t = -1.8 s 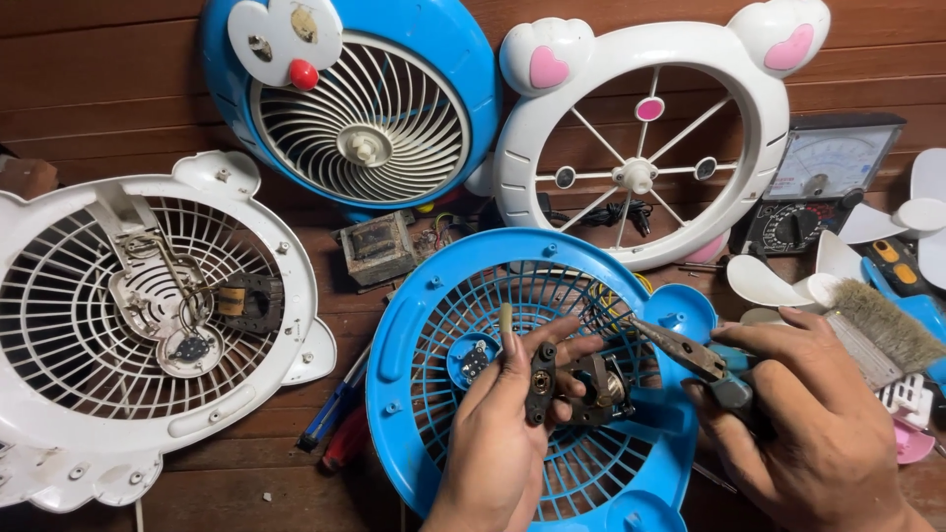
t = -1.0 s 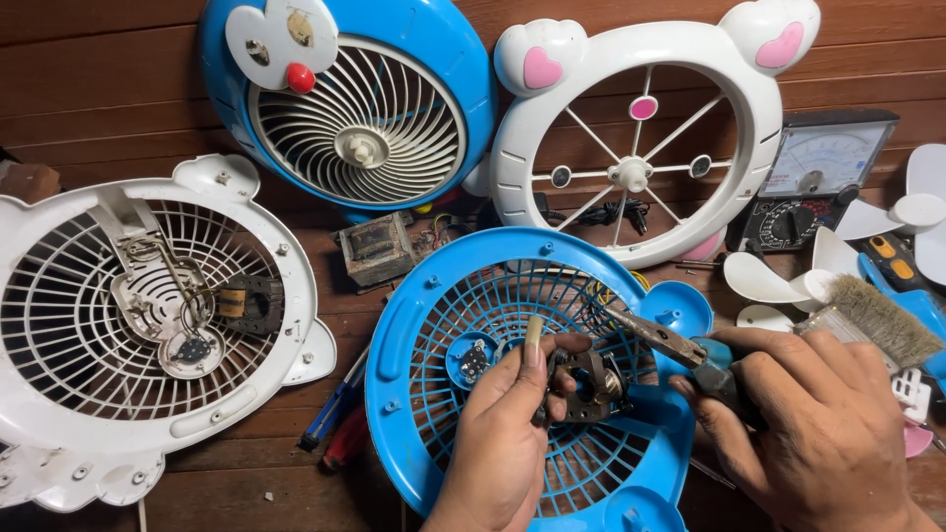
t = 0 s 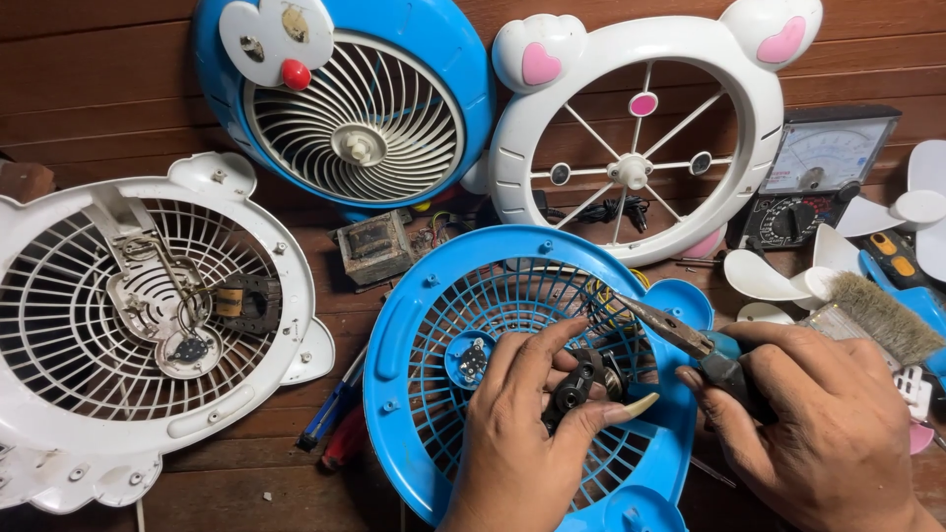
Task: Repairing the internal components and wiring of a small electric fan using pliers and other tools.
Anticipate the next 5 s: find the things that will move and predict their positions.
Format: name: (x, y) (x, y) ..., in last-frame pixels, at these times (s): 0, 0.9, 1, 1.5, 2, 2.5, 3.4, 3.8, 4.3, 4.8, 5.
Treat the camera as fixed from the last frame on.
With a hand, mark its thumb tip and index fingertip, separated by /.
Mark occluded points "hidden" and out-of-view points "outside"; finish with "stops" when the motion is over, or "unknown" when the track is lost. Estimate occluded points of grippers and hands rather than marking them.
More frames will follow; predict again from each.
long-nose pliers with teal handles: (704, 350) (696, 353) (696, 354) (663, 390) (641, 425) (636, 426) (629, 441) (667, 408) (840, 325) (810, 407) (811, 405)
black motor bearing bracket: (569, 392) (546, 363) (548, 363) (535, 375) (541, 371) (544, 374) (547, 385) (539, 383) (533, 382) (531, 376) (555, 391)
left hand: (619, 401)/(585, 322) (522, 330)/(551, 308) (523, 329)/(552, 309) (529, 338)/(534, 315) (520, 339)/(553, 303) (524, 343)/(557, 306) (526, 345)/(563, 319) (527, 348)/(551, 310) (519, 344)/(533, 293) (521, 332)/(524, 292) (557, 348)/(560, 318)
right hand: (712, 383)/(747, 391) (710, 386)/(750, 392) (708, 387)/(748, 393) (689, 423)/(735, 415) (695, 418)/(724, 428) (701, 430)/(713, 435) (683, 436)/(699, 423) (687, 421)/(718, 394) (800, 332)/(843, 359) (776, 437)/(829, 443) (766, 437)/(810, 440)

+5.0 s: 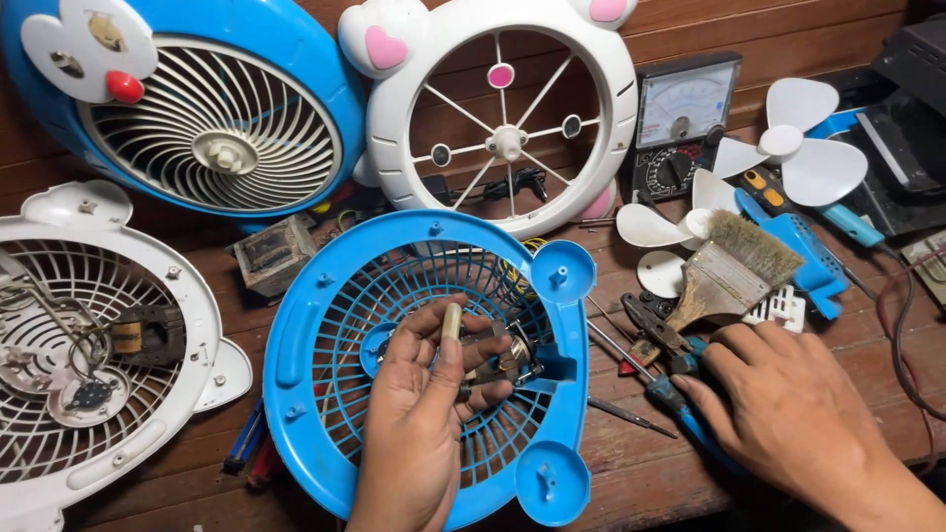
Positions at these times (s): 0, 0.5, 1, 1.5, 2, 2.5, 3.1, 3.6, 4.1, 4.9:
long-nose pliers with teal handles: (674, 349) (644, 341) (604, 332) stops
black motor bearing bracket: (461, 377) (495, 389) (511, 400) (510, 404) (531, 411) (534, 411) (536, 397) (536, 391) (539, 393) (563, 403)
left hand: (455, 335)/(461, 304) (486, 351)/(498, 331) (496, 363)/(525, 352) (499, 367)/(528, 345) (520, 376)/(528, 352) (519, 371)/(534, 352) (533, 372)/(541, 359) (571, 426)/(545, 347) (570, 418)/(537, 366) (592, 438)/(559, 396)
right hand: (681, 383)/(719, 379) (602, 377)/(619, 352) (592, 343)/(589, 326) (649, 303)/(663, 243) (569, 374)/(574, 352) (558, 380)/(563, 357) (560, 376)/(559, 370) (575, 370)/(576, 363) (580, 368)/(570, 379) (594, 379)/(595, 408)

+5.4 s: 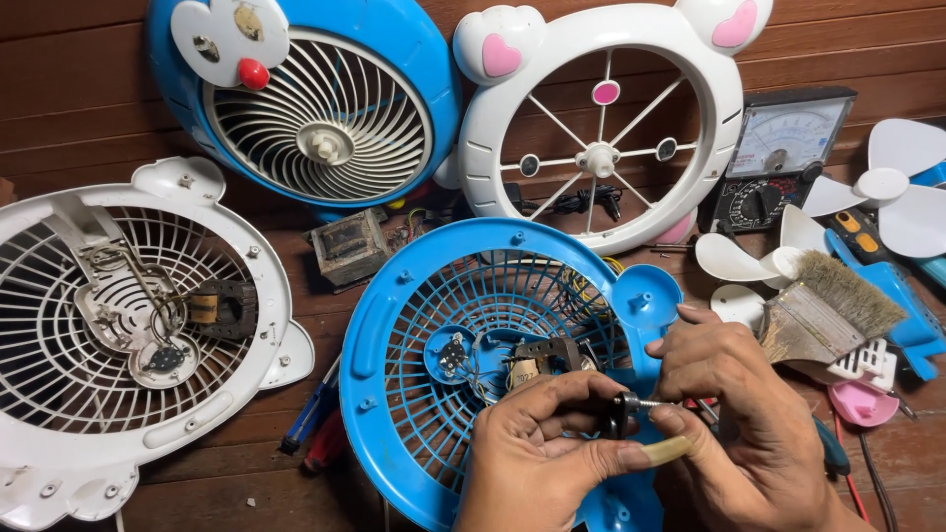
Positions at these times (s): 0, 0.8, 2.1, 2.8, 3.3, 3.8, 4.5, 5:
black motor bearing bracket: (621, 415) (572, 391) (560, 389) (587, 392) (602, 394) (575, 380) (574, 386) (574, 389)
left hand: (650, 454)/(619, 395) (604, 415)/(580, 367) (588, 394)/(567, 360) (621, 413)/(597, 366) (634, 408)/(615, 365) (600, 401)/(584, 339) (592, 401)/(572, 341) (596, 410)/(571, 340)
right hand: (667, 412)/(662, 407) (677, 371)/(700, 356) unknown

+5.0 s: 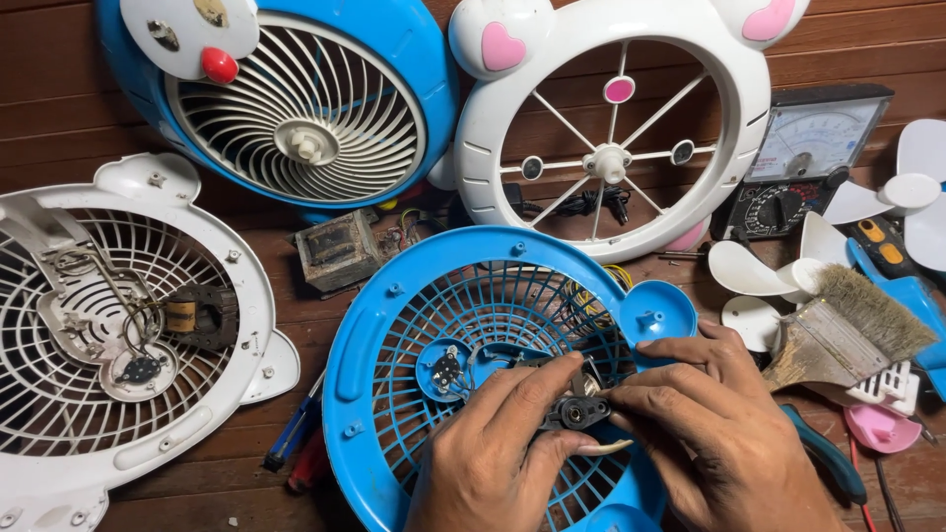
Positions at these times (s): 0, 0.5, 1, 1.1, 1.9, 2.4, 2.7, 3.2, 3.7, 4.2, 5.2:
black motor bearing bracket: (575, 412) (578, 416) (579, 416) (579, 416) (582, 414) (584, 416) (584, 408) (523, 367) (555, 401) (551, 406) (607, 471)
left hand: (598, 433)/(574, 360) (606, 434)/(572, 355) (598, 432)/(572, 359) (602, 433)/(572, 359) (600, 437)/(580, 363) (592, 441)/(587, 374) (584, 431)/(585, 384) (532, 375)/(529, 352) (536, 356)/(589, 378) (548, 378)/(568, 362) (676, 526)/(645, 458)
right hand: (621, 420)/(614, 400) (623, 424)/(621, 401) (622, 426)/(621, 403) (623, 428)/(621, 404) (626, 426)/(625, 402) (626, 429)/(621, 403) (639, 426)/(616, 392) (649, 397)/(642, 367) (635, 411)/(623, 378) (787, 314)/(787, 295) (742, 389)/(774, 339)

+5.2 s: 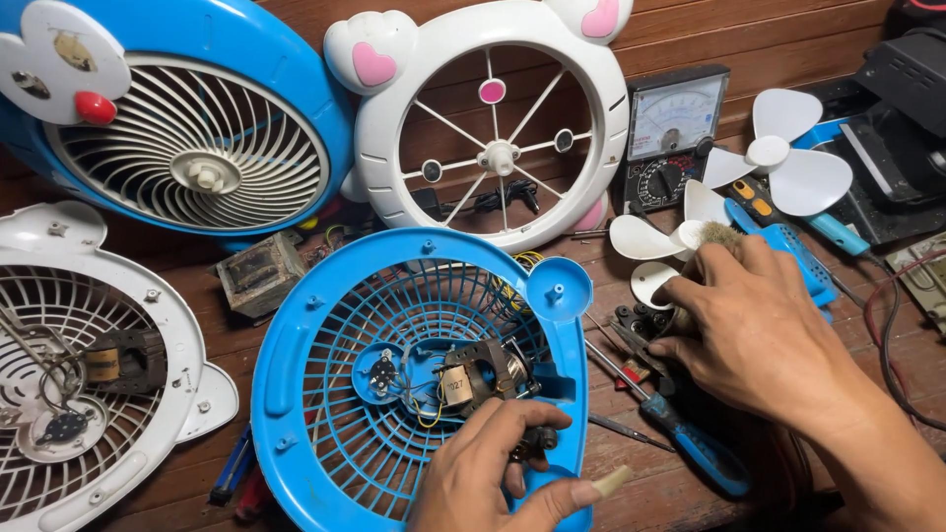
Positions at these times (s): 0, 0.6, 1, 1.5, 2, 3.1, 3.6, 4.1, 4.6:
black motor bearing bracket: (532, 442) (549, 439) (533, 434) (512, 422) (500, 427) (483, 417) (486, 416) (497, 448) (511, 451)
black motor bearing bracket: (639, 318) (639, 318) (639, 318) hidden hidden (586, 361) (523, 403) (528, 417) (544, 421)
left hand: (592, 479)/(568, 425) (618, 504)/(574, 425) (602, 488)/(556, 414) (589, 472)/(552, 399) (562, 460)/(538, 375) (549, 418)/(532, 371) (542, 424)/(510, 387) (533, 430)/(524, 400) (551, 430)/(529, 404)
right hand: (660, 350)/(679, 300) (662, 293)/(640, 297) (683, 297)/(687, 284) (675, 295)/(650, 299) (668, 291)/(654, 298) (615, 339)/(597, 315) (567, 378)/(547, 349) (544, 408)/(544, 384) (586, 362)/(590, 376)

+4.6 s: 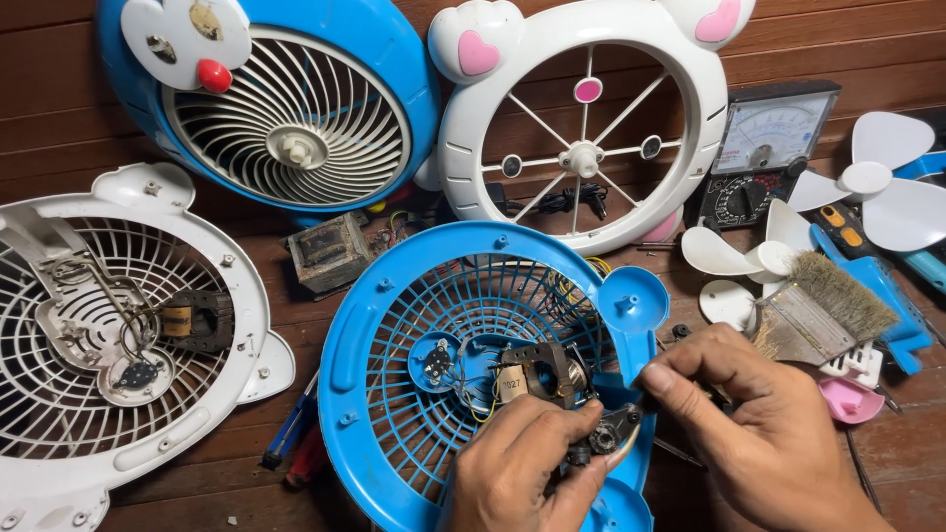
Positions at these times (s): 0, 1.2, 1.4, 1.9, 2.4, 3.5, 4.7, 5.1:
black motor bearing bracket: (573, 458) (557, 440) (556, 434) (549, 404) (529, 386) (544, 425) (567, 468) (554, 436)
black motor bearing bracket: (610, 433) (591, 419) (593, 416) (588, 392) (585, 390) (552, 417) (579, 462) (563, 430)
left hand: (617, 443)/(596, 414) (605, 436)/(584, 408) (605, 441)/(585, 401) (618, 451)/(584, 372) (533, 378)/(559, 365) (517, 383)/(574, 374) (563, 407)/(604, 388) (543, 395)/(581, 383)
right hand: (652, 378)/(654, 392) (624, 415)/(599, 386) (627, 409)/(608, 387) (633, 392)/(626, 369) (631, 408)/(623, 385) (597, 457)/(568, 453) (604, 432)/(582, 420) (604, 434)/(603, 389)

